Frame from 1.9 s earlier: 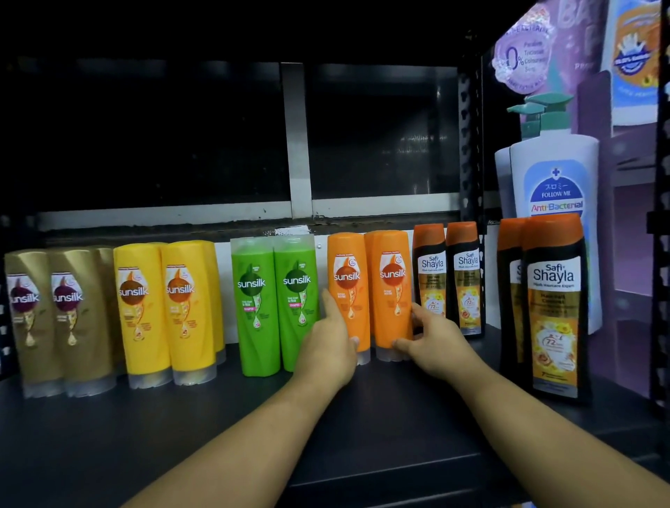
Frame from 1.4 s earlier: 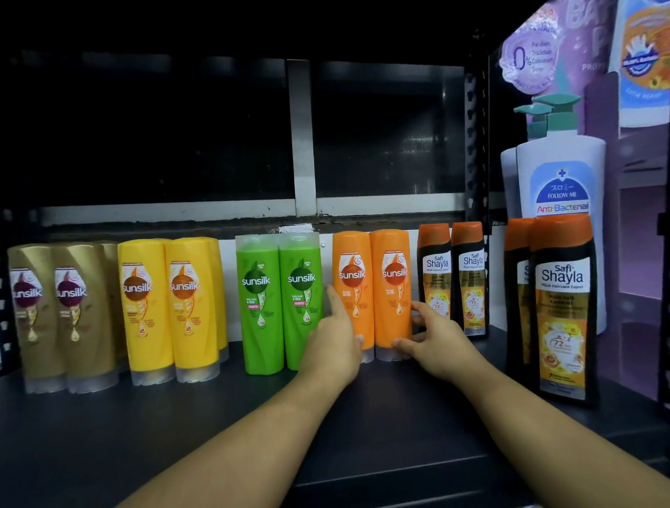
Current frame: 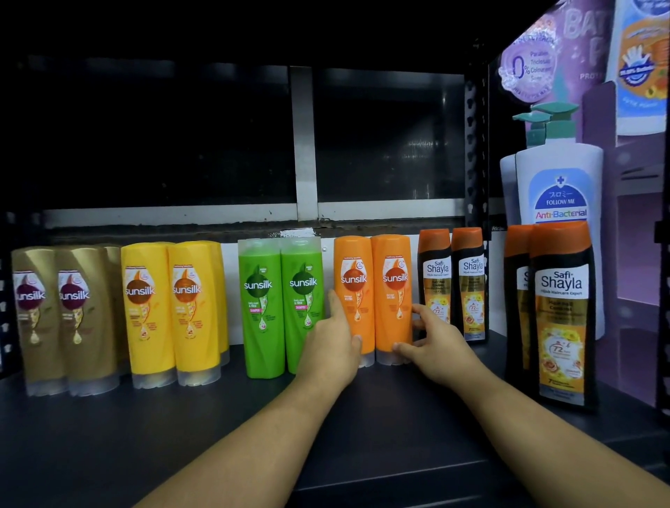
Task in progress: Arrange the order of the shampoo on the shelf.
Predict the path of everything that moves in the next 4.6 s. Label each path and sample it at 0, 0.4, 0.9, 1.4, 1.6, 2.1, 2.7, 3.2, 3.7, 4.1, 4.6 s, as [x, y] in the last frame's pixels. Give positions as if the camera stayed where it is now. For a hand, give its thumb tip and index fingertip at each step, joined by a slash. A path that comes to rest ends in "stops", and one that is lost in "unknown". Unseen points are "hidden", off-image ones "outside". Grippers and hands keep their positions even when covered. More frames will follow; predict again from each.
black Safi Shayla bottle with orange cap: [562, 314] [562, 314] [562, 314] [562, 314] [561, 311] [561, 307] [502, 294] [492, 292] stops
black Safi Shayla bottle with orange cap: [517, 305] [517, 305] [517, 305] [517, 305] [517, 305] [518, 298] [454, 296] [449, 295] [444, 293] [444, 293] [455, 292]
left hand: [357, 328]/[328, 280] [378, 328]/[377, 326] [419, 394]/[429, 374] [448, 407]/[449, 396] [458, 401]/[452, 399] [525, 360]/[514, 297] [452, 338]/[446, 304] [456, 338]/[442, 308] [452, 334]/[438, 308] [452, 332]/[437, 306] [466, 215]/[463, 208]
right hand: [391, 344]/[406, 302] [407, 333]/[412, 329] [443, 410]/[436, 398] [540, 366]/[595, 326] [538, 366]/[587, 323] [544, 370]/[578, 326] [497, 335]/[511, 313] [492, 338]/[501, 310] [486, 337]/[496, 307] [487, 337]/[497, 309] [489, 328]/[497, 300]

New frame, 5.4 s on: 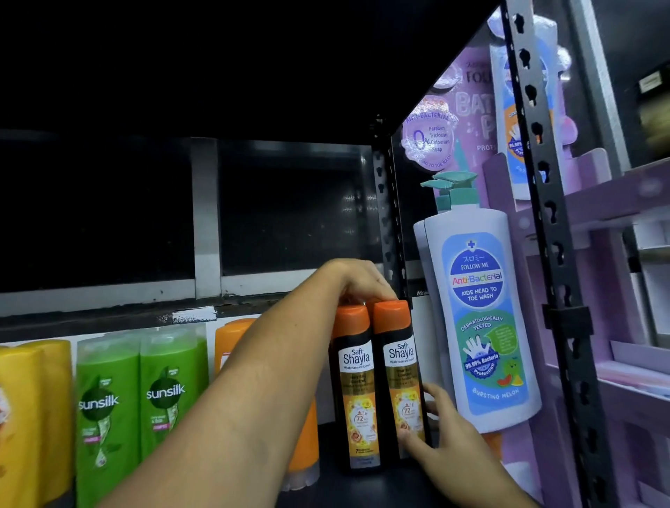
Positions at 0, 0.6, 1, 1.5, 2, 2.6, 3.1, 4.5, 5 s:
left hand: [394, 309]/[391, 312] [404, 282]/[394, 297] [368, 350]/[369, 343] [364, 444]/[343, 399] [369, 451]/[341, 412] outside outside outside/[88, 468] outside
right hand: [400, 429]/[413, 384] [402, 427]/[411, 382] [402, 428]/[415, 387] [409, 441]/[417, 398] [411, 444]/[419, 400] outside outside [152, 486]/[194, 421] outside

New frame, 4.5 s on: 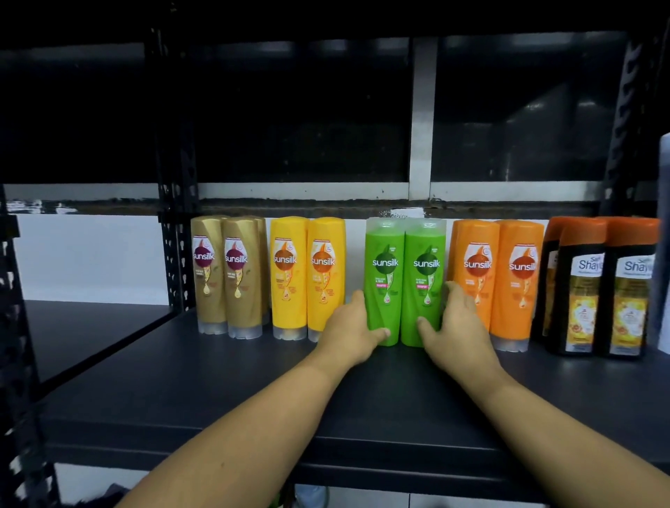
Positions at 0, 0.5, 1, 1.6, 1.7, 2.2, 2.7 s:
left hand: [389, 332]/[369, 303] [301, 376]/[302, 357] [278, 312]/[266, 289] [293, 302]/[279, 279] [281, 306]/[273, 293] [211, 359]/[217, 343] [214, 308]/[204, 268]
right hand: [421, 321]/[443, 288] [343, 384]/[334, 357] [311, 313]/[326, 290] [317, 316]/[339, 276] [312, 313]/[335, 272] [225, 365]/[230, 341] [221, 305]/[256, 268]

